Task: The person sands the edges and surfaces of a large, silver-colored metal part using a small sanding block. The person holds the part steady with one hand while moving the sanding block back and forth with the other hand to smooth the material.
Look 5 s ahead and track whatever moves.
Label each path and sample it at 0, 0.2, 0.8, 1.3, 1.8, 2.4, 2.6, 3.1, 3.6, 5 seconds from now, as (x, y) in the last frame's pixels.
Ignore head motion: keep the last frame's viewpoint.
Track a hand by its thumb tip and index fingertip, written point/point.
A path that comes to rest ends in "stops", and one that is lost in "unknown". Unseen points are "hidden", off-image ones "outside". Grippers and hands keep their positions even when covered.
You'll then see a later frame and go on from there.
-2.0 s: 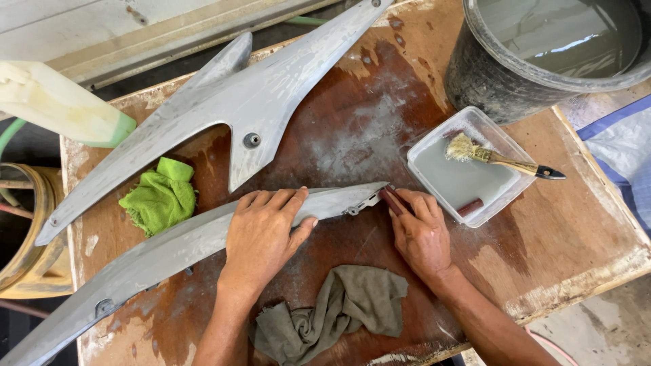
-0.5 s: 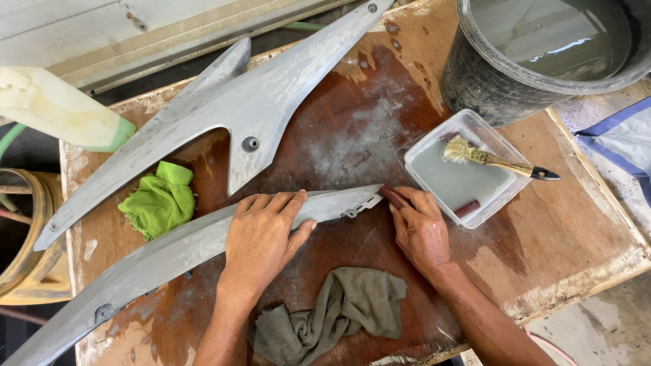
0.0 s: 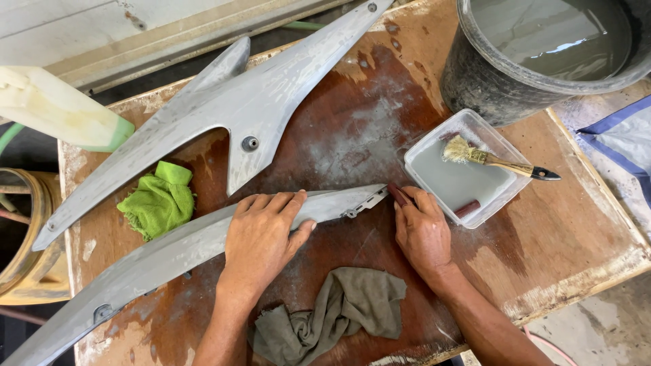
dark red sanding block: (399, 197) (396, 197) (394, 200) (397, 199) (391, 204) (384, 210) (399, 200) (391, 197) (388, 198) (375, 199)
right hand: (396, 202)/(400, 216) (394, 202)/(395, 209) (391, 209)/(394, 215) (395, 206)/(399, 218) (388, 211)/(383, 205) (384, 217)/(379, 211) (396, 207)/(397, 214) (388, 205)/(379, 191) (380, 205)/(387, 219) (369, 206)/(376, 217)

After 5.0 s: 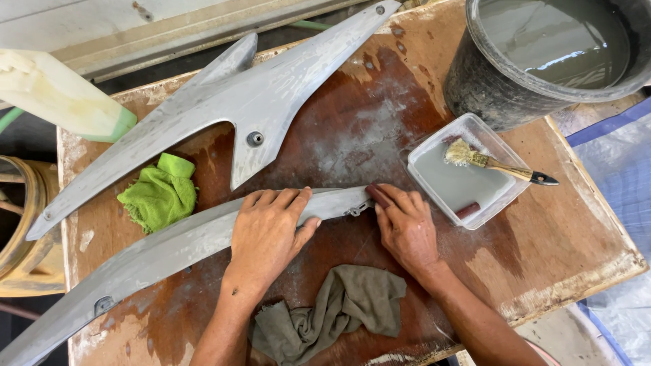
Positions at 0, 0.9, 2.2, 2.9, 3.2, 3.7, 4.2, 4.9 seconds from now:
dark red sanding block: (379, 197) (384, 194) (369, 193) (379, 196) (382, 195) (385, 197) (374, 207) (367, 210)
right hand: (373, 204)/(380, 216) (378, 201)/(383, 212) (366, 202)/(373, 214) (373, 205)/(380, 218) (377, 203)/(385, 217) (379, 205)/(384, 216) (371, 215)/(370, 213) (365, 218)/(365, 219)

